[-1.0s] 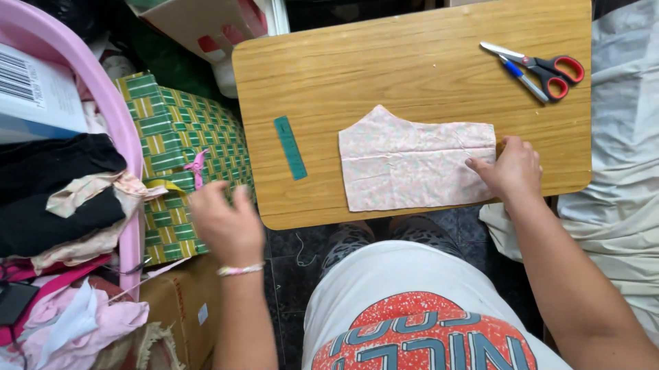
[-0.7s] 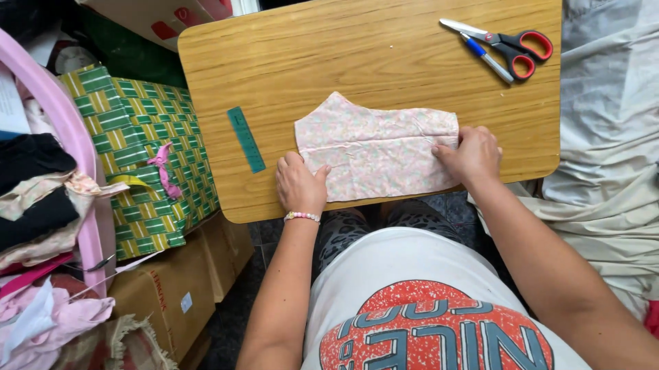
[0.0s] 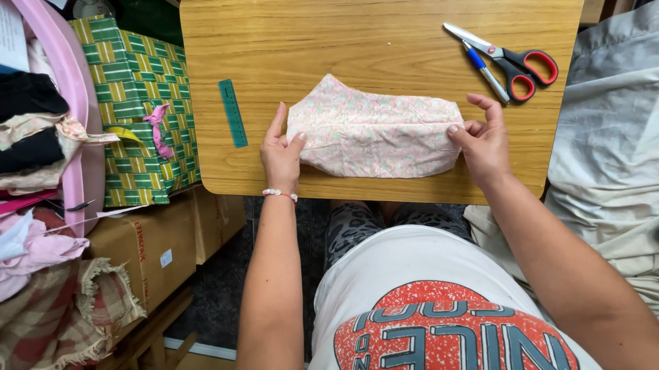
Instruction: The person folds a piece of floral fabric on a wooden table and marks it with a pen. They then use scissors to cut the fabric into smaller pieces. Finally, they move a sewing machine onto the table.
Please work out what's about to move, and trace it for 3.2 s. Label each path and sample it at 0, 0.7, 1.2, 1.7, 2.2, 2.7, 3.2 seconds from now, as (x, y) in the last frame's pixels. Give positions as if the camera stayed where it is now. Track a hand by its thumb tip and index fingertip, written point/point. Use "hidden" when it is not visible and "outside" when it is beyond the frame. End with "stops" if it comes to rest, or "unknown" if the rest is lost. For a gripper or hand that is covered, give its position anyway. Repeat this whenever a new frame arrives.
pale pink floral fabric: (373, 134) (354, 131) (244, 148) (219, 121) stops
red and black scissors: (507, 62) (507, 62) (507, 62) (507, 62) (484, 62) (322, 81) (265, 86)
blue and silver pen: (485, 71) (485, 71) (485, 71) (485, 71) (475, 57) hidden hidden
left hand: (301, 134)/(281, 105) (273, 162)/(270, 162) (231, 211)/(233, 209) (257, 168)/(222, 132) (267, 147)/(223, 108) (274, 142)/(213, 100) outside
right hand: (452, 127)/(470, 98) (437, 105)/(441, 100) (233, 74)/(233, 70) (400, 58)/(406, 44) (484, 77)/(494, 58) (332, 87)/(327, 58) (277, 100)/(286, 68)

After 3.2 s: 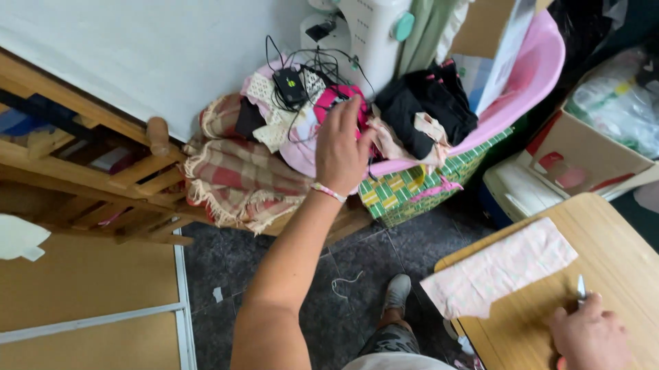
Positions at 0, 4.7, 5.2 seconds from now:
red and black scissors: (581, 303) (608, 362) (608, 362)
black foot pedal with cord: (289, 85) outside outside
left hand: (373, 127)/(358, 96) outside outside

